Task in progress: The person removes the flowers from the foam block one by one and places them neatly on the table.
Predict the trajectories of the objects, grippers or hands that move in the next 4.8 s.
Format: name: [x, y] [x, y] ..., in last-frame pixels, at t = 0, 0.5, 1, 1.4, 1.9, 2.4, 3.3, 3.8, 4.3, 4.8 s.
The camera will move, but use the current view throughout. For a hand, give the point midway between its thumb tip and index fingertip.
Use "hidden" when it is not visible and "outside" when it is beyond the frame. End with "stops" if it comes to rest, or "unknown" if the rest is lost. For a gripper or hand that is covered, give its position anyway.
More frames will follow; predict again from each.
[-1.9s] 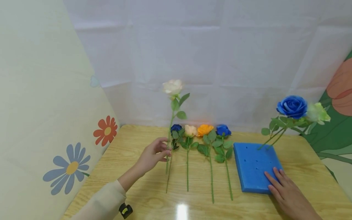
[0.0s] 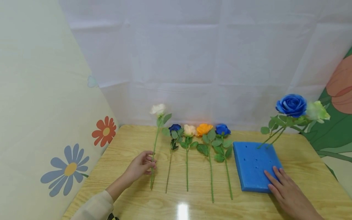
white rose: [158, 130] [155, 137] [156, 141] stops
left hand: [143, 157] [142, 160] [143, 162] [144, 163] [144, 163] [144, 163] [158, 149] [176, 144] [193, 140] [212, 140]

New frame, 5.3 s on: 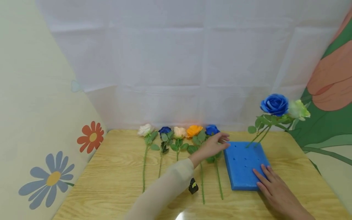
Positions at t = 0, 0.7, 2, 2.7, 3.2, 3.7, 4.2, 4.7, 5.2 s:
pale green rose: [285, 122] [285, 122] [282, 120] [254, 107] [245, 109] [241, 112] [223, 116] [204, 119] [189, 121]
left hand: [218, 139] [231, 135] [242, 137] [235, 128] [229, 131] [224, 135] [206, 138] [189, 142] [175, 145]

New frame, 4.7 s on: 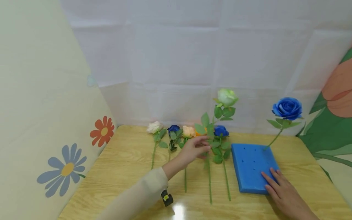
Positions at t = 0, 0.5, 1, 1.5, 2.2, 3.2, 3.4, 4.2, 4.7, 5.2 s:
pale green rose: [216, 119] [201, 121] [190, 122] [179, 124] [157, 132] [139, 139] [137, 139] [132, 142] [135, 145] [137, 148]
left hand: [199, 141] [185, 143] [174, 144] [163, 146] [143, 152] [128, 155] [126, 155] [120, 157] [123, 159] [123, 161]

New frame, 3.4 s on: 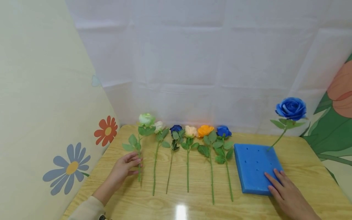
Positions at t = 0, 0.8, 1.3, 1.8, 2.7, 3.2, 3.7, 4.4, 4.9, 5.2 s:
pale green rose: [140, 139] [135, 142] [138, 144] [140, 147] stops
left hand: [129, 154] [123, 157] [126, 159] [126, 160] [127, 160] [135, 155] [144, 153] [152, 150] [160, 148] [166, 146]

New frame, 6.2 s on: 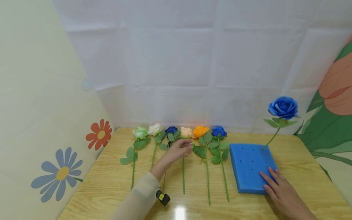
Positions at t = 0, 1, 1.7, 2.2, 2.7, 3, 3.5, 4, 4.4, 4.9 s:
left hand: [181, 143] [200, 139] [214, 137] [225, 137] [231, 137] [236, 137] [243, 137] [248, 138] [255, 138] [261, 138]

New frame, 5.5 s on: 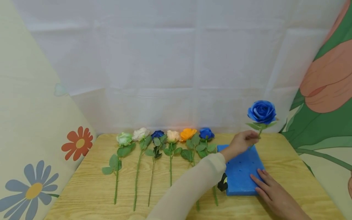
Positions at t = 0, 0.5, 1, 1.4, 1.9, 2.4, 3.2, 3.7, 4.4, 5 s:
large blue rose: [261, 125] [256, 125] [252, 111] [236, 106] [210, 109] [189, 117] [157, 128] [133, 138] [111, 144] [103, 146]
left hand: [246, 138] [244, 136] [242, 128] [227, 126] [201, 131] [180, 138] [148, 147] [123, 156] [103, 161] [94, 163]

